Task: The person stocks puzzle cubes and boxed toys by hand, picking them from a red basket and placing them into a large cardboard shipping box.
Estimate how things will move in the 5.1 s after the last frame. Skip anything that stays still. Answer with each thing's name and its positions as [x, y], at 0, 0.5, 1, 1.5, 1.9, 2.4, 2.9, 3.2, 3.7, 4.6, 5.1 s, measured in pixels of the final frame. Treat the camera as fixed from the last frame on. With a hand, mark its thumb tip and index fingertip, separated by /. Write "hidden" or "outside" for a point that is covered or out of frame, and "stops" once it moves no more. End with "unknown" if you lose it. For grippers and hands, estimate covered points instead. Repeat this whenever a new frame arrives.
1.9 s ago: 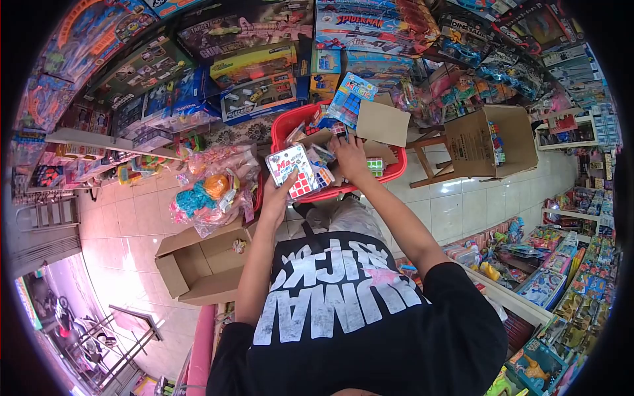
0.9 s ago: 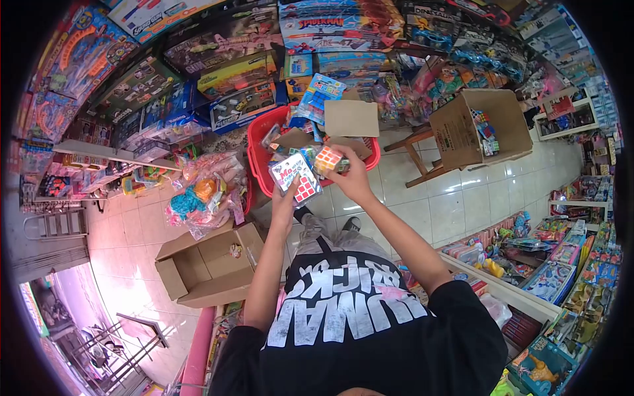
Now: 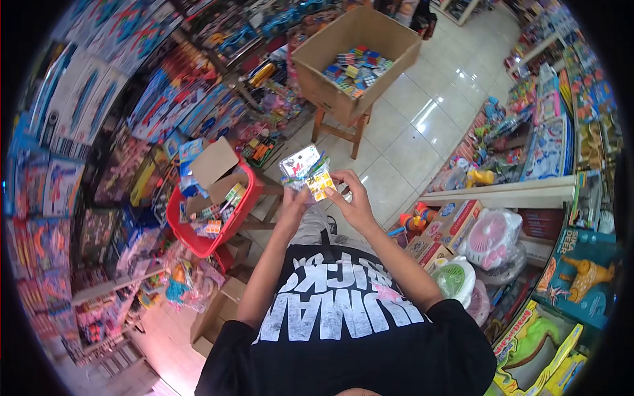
white carded cube pack with red face: [302, 166] [368, 119] [383, 74] [363, 45] [357, 75] [364, 76] [368, 79] [370, 75] [371, 75] [371, 75] hidden
bagged cube with orange and yellow faces: [320, 184] [352, 149] [365, 104] [349, 66] [344, 102] [351, 103] [349, 104] [348, 97] [354, 96] hidden hidden
left hand: [299, 186]/[302, 174] [360, 122]/[359, 113] [364, 67]/[374, 77] [343, 40]/[346, 48] [345, 78]/[340, 84] [360, 82]/[349, 80] [361, 83]/[350, 80] [352, 72]/[345, 70] [311, 139]/[307, 143] [409, 186]/[412, 186] [395, 227]/[396, 226]
right hand: [327, 192]/[331, 177] [384, 131]/[388, 127] [392, 73]/[394, 77] [371, 37]/[373, 36] [365, 68]/[363, 67] [378, 68]/[377, 70] [375, 75]/[370, 70] [367, 66]/[363, 63] [398, 28]/[396, 31] [385, 110]/[387, 112] [369, 130]/[369, 129]

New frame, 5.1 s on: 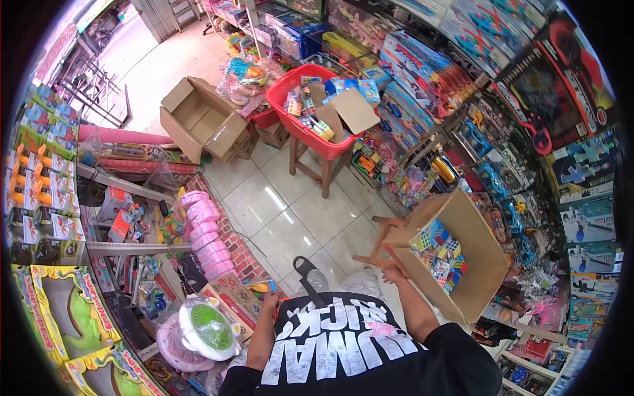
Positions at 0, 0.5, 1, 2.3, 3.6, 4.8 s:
clear cube pack with yellow face: hidden hidden hidden [278, 74] [293, 78] hidden
clear cube pack with blue face: hidden hidden hidden hidden [291, 81] [344, 231]
left hand: [279, 290]/[280, 292] [261, 273]/[264, 277] [239, 195]/[240, 197] [273, 76]/[287, 76] [282, 74]/[292, 80] [334, 225]/[346, 223]
right hand: [381, 271]/[382, 272] [359, 245]/[360, 247] [310, 185]/[314, 188] [293, 68]/[294, 72] [290, 77]/[297, 83] [331, 231]/[354, 254]

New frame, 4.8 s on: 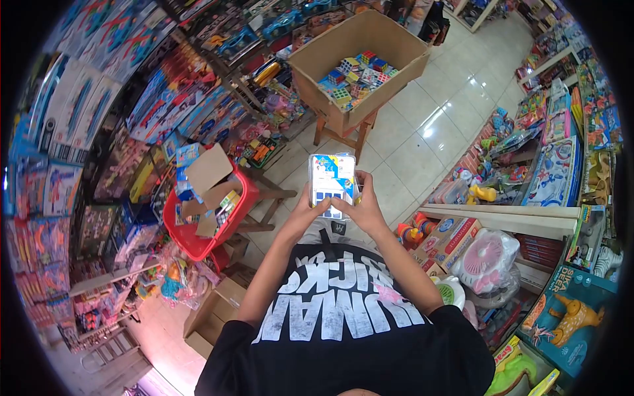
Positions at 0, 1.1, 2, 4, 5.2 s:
clear cube pack with yellow face: hidden [381, 62] [357, 112] [344, 124] hidden
clear cube pack with blue face: [332, 185] [331, 68] [323, 95] [325, 96] hidden
left hand: [326, 197]/[323, 182] [345, 50]/[342, 56] [330, 78]/[327, 87] [405, 206]/[405, 206] [378, 256]/[380, 253]
right hand: [333, 199]/[356, 174] [390, 46]/[388, 41] [361, 88]/[368, 93] [407, 108]/[407, 106] [351, 159]/[352, 158]

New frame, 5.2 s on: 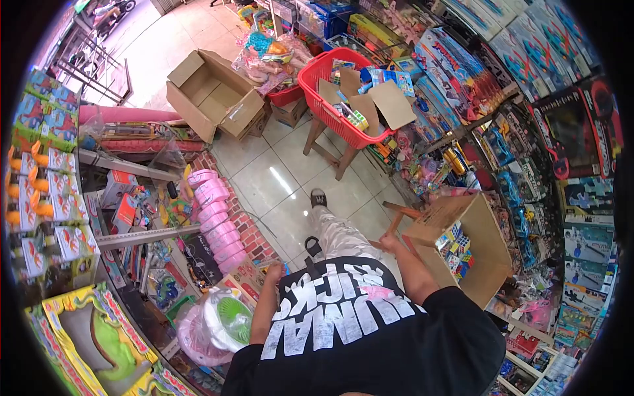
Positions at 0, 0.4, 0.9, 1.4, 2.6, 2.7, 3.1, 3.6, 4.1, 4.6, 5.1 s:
white carded cube pack with orange face: hidden hidden hidden hidden [305, 33] [309, 24] [353, 44] [364, 55] [360, 51] hidden hidden
clear cube pack with green face: hidden hidden hidden hidden [344, 50] [346, 45] [335, 52] [345, 67] [342, 64] [318, 68] [342, 116]
blue Magic cube card: [390, 82] [390, 82] [390, 82] [390, 82] [390, 82] [390, 82] [390, 82] [397, 82] [396, 77] [323, 76] [324, 102]
left hand: [282, 263]/[285, 265] [262, 232]/[264, 235] [289, 85]/[290, 87] [331, 86]/[337, 84] [302, 46]/[300, 40] [308, 37]/[304, 30] [335, 40]/[339, 52] [349, 59]/[351, 66] [346, 57]/[348, 61] [320, 62]/[329, 60] [327, 85]/[336, 78]
right hand: [381, 241]/[381, 242] [352, 192]/[356, 197] [307, 91]/[306, 92] [351, 108]/[355, 103] [352, 56]/[353, 52] [358, 47]/[361, 46] [352, 39]/[353, 39] [380, 53]/[391, 55] [388, 59]/[405, 63] [313, 46]/[333, 46] [327, 76]/[338, 91]

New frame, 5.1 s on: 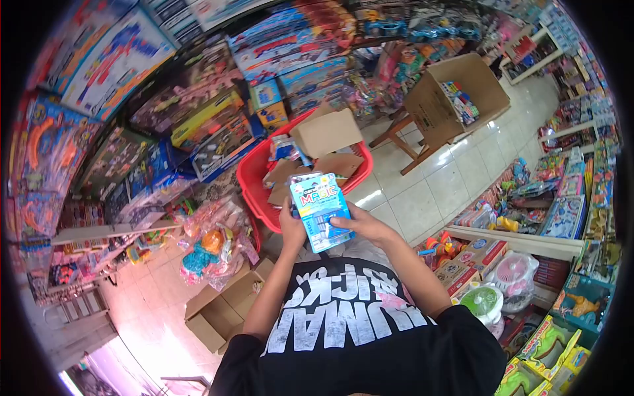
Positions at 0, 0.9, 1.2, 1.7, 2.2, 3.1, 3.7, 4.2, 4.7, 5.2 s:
white carded cube pack with orange face: hidden [456, 163] [467, 141] [468, 91] [452, 86] [443, 93] [441, 94] [441, 94] [441, 94] hidden
clear cube pack with green face: [361, 202] [486, 182] [497, 158] hidden hidden hidden hidden hidden hidden hidden
blue Magic cube card: [323, 212] [487, 185] [498, 164] [512, 133] [479, 79] [454, 95] stops
left hand: [310, 208]/[299, 194] [466, 161]/[460, 157] [475, 135]/[470, 135] [477, 86]/[470, 88] [464, 84]/[453, 85] [451, 98]/[443, 91] [459, 79]/[453, 78] [433, 160]/[432, 159] [447, 199]/[443, 203] [452, 247]/[451, 245]
right hand: [332, 219]/[332, 202] [503, 196]/[490, 185] [513, 171]/[502, 164] [523, 135]/[514, 134] [486, 76]/[481, 81] [457, 93]/[457, 93] [478, 73]/[474, 73] [480, 112]/[479, 114] [482, 153]/[482, 155] [452, 157]/[449, 157]

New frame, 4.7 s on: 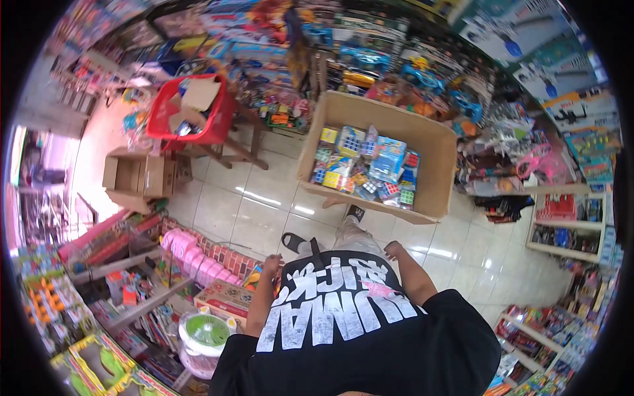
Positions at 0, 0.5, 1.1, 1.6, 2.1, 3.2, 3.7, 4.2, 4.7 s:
blue cube pack with green face: hidden hidden hidden hidden [162, 125] [146, 102] [145, 105] [144, 101] [148, 97]
small wrapped puzzle cube: hidden hidden [186, 88] [186, 88] [186, 88] [186, 87] [190, 84] [154, 98] [151, 113]
small cardboard box with open flaps: [195, 102] [195, 102] [195, 102] [195, 102] [195, 102] [195, 102] [188, 96] [169, 87] [169, 87]
left hand: [288, 242]/[288, 243] [258, 281]/[262, 281] [244, 272]/[247, 274] [180, 217]/[183, 219] [158, 126]/[159, 122] [144, 100]/[151, 99] [143, 100]/[149, 96] [137, 90]/[151, 92] [140, 103]/[154, 97]
right hand: [383, 249]/[383, 253] [330, 214]/[329, 213] [303, 216]/[305, 219] [198, 172]/[201, 172] [171, 126]/[168, 120] [162, 94]/[168, 90] [172, 82]/[182, 70] [137, 100]/[144, 84] [136, 113]/[152, 97]

